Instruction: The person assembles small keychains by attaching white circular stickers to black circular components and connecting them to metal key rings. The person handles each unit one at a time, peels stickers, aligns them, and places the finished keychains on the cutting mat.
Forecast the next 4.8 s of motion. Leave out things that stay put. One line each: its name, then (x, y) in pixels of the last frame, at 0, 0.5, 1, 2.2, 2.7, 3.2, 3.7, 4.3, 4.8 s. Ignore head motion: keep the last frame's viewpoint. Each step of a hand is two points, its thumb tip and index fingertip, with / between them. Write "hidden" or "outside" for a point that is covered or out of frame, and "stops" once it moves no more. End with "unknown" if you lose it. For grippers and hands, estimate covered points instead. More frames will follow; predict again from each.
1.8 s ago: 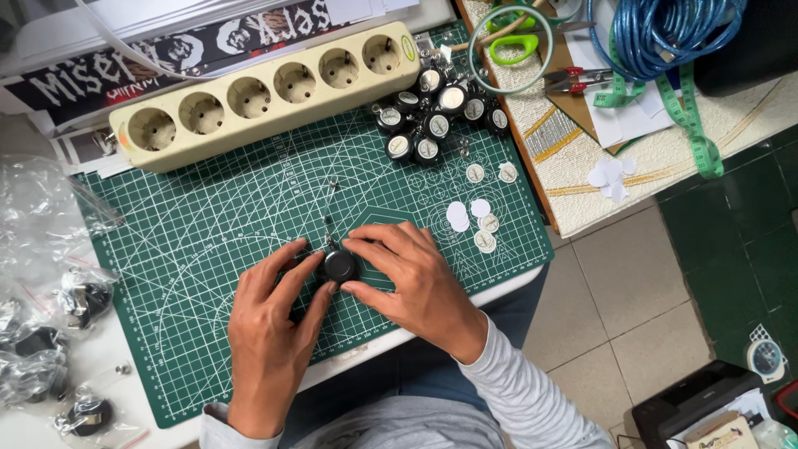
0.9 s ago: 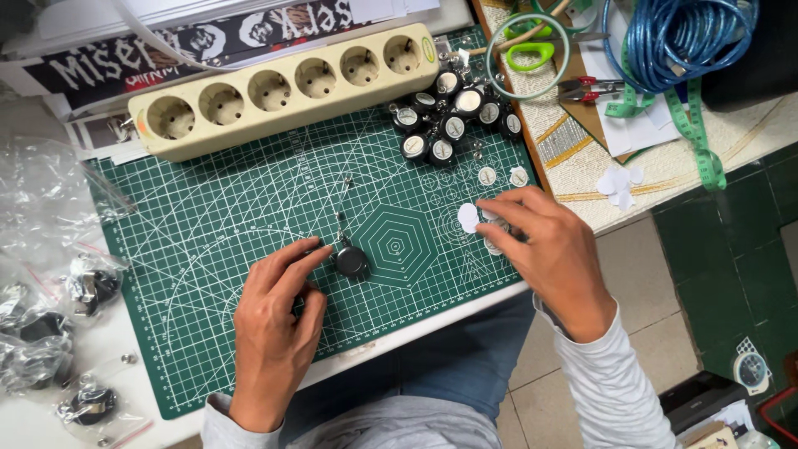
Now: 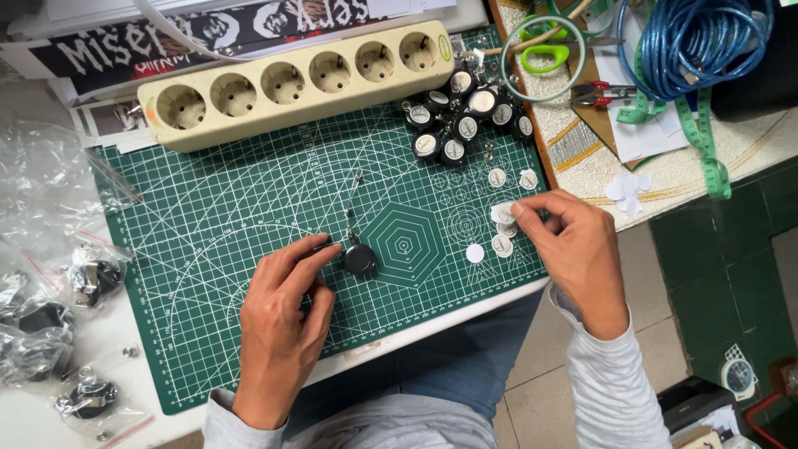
round white printed sticker: (503, 213) (503, 221) (502, 221) (542, 214) (440, 283) (405, 328) (399, 337) (395, 341) (396, 354)
right hand: (517, 210)/(520, 204) (513, 216)/(522, 210) (506, 228)/(503, 209) (547, 215)/(547, 204) (457, 289)/(452, 258) (424, 325)/(405, 310) (414, 337)/(404, 324) (411, 347)/(402, 333) (415, 360)/(403, 349)

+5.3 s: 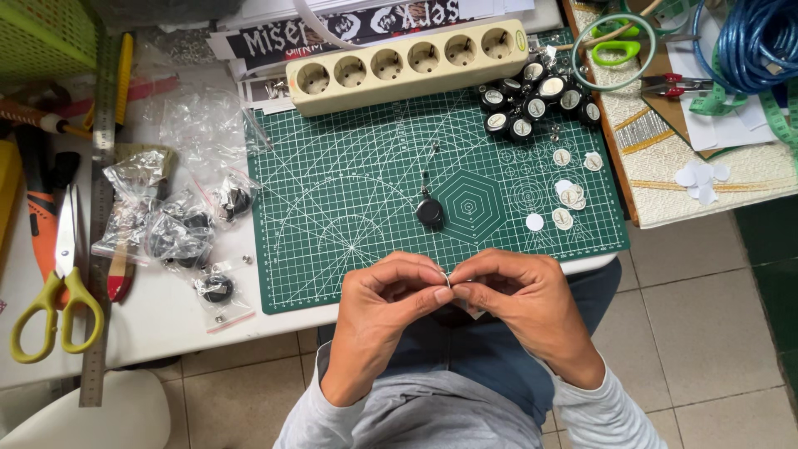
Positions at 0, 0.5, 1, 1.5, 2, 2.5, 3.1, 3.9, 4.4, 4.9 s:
round white printed sticker: (446, 281) (445, 286) (445, 289) (444, 288) (445, 290) (444, 293) (444, 293) (440, 288) (441, 289) (438, 297)
left hand: (442, 291)/(442, 280) (441, 299)/(441, 289) (442, 302)/(441, 292) (440, 303)/(440, 292) (440, 303)/(441, 293) (438, 306)/(439, 294) (440, 306)/(439, 295) (442, 308)/(443, 273) (431, 305)/(442, 275) (437, 309)/(443, 279)

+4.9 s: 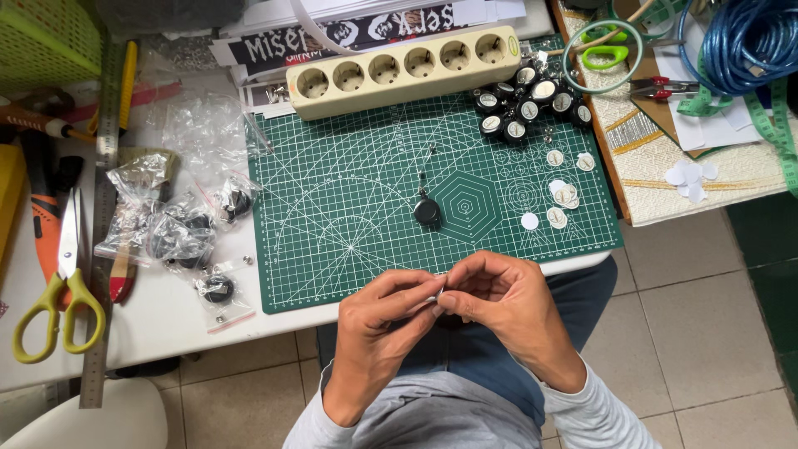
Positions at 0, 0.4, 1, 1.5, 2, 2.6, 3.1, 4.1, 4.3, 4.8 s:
round white printed sticker: (436, 297) (435, 297) (441, 298) (440, 297) (439, 298) (412, 285) (444, 272) (449, 260) (449, 258) (443, 250)
white sticker backing paper: hidden (443, 292) (445, 300) (448, 300) (449, 298) (454, 291) (701, 166) hidden hidden hidden
left hand: (436, 308)/(441, 278) (438, 310)/(443, 278) (439, 310)/(446, 282) (437, 312)/(440, 285) (435, 307)/(437, 284) (407, 298)/(402, 268) (444, 284)/(429, 238) (441, 264)/(439, 223) (436, 262)/(439, 224) (432, 256)/(429, 214)
right hand: (446, 297)/(446, 283) (449, 294)/(450, 281) (454, 296)/(446, 288) (460, 297)/(453, 291) (461, 291)/(452, 288) (473, 287)/(464, 279) (711, 178)/(715, 167) (458, 262)/(463, 240) (455, 261)/(460, 232) (447, 253)/(459, 215)

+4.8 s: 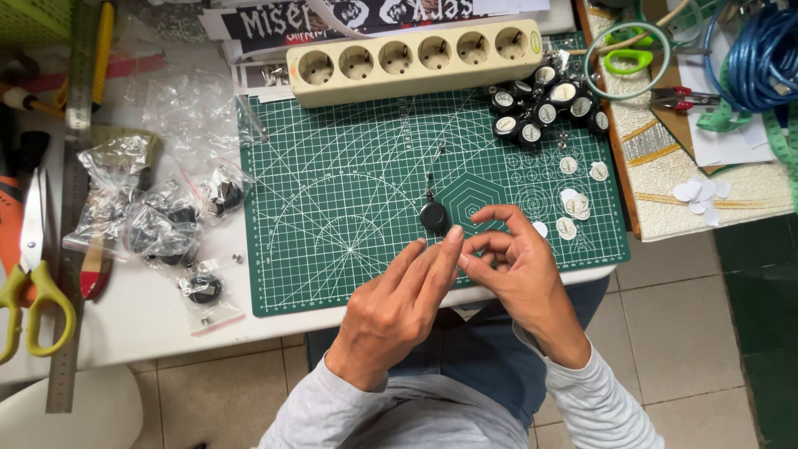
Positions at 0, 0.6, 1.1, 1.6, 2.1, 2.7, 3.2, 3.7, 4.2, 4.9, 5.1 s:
round white printed sticker: (459, 258) (442, 206) (439, 214) (436, 215) (435, 214) (425, 202) stops
left hand: (450, 266)/(454, 227) (427, 225)/(404, 169) (419, 211)/(400, 158) (417, 205)/(403, 163) (416, 201)/(402, 198) (416, 202)/(406, 192) (419, 202)/(411, 181) (417, 204)/(412, 181) (418, 205)/(414, 182) (417, 205)/(414, 182) (418, 208)/(413, 191)
right hand: (460, 258)/(473, 218) (455, 201)/(467, 175) (452, 209)/(466, 182) (450, 211)/(464, 186) (448, 211)/(462, 185) (447, 213)/(460, 189) stops

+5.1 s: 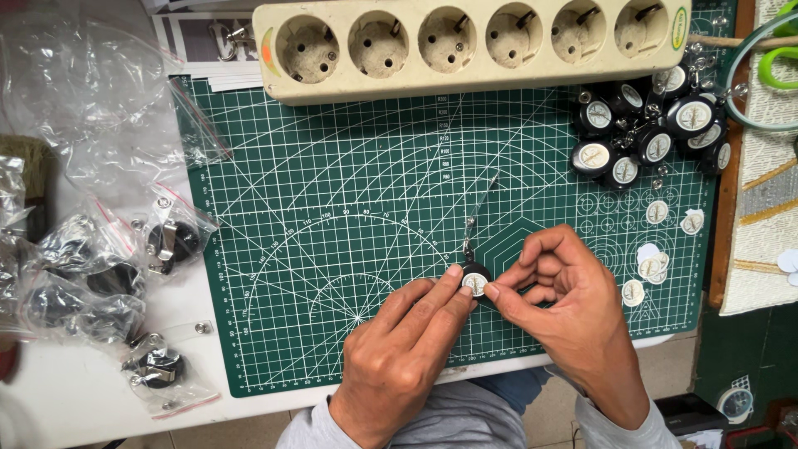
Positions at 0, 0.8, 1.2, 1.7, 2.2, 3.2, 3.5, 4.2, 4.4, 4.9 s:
black round badge reel: (474, 281) (473, 279) (473, 278) (471, 276) (473, 276) (495, 316) (498, 317) (491, 320) (494, 317) (495, 314)
round white printed sticker: (474, 284) (473, 283) (473, 281) (472, 279) (474, 279) (494, 319) (497, 320) (490, 322) (493, 320) (495, 315)
left hand: (465, 307)/(464, 287) (462, 307)/(461, 286) (466, 305)/(464, 283) (467, 304)/(463, 271) (469, 308)/(465, 280) (494, 336)/(490, 297) (492, 336)/(494, 299) (489, 332)/(494, 306) (491, 340)/(497, 301) (497, 343)/(492, 296)
right hand: (495, 287)/(516, 258) (486, 293)/(485, 262) (489, 278)/(485, 264) (483, 268)/(488, 262) (480, 286)/(488, 263) (503, 326)/(505, 294) (503, 323)/(503, 299) (501, 316)/(497, 294) (506, 313)/(499, 287) (500, 320)/(502, 286)

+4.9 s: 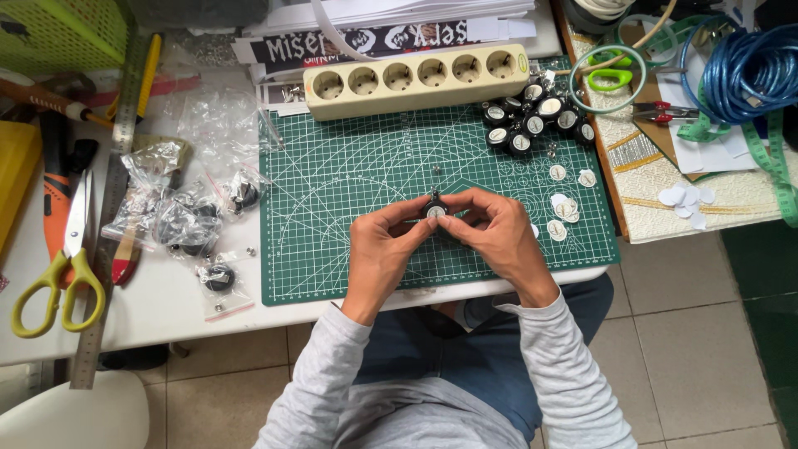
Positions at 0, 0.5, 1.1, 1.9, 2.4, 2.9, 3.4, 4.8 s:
left hand: (434, 218)/(429, 195) (431, 218)/(431, 196) (430, 213)/(433, 200) (429, 217)/(429, 193) (427, 217)/(425, 200) (428, 219)/(428, 204) (410, 206)/(426, 193) (387, 274)/(383, 249)
right hand: (443, 221)/(442, 203) (444, 218)/(442, 206) (443, 214)/(441, 205) (439, 219)/(441, 199) (440, 219)/(438, 204) (438, 218)/(437, 208) (431, 233)/(445, 204) (414, 224)/(411, 207)

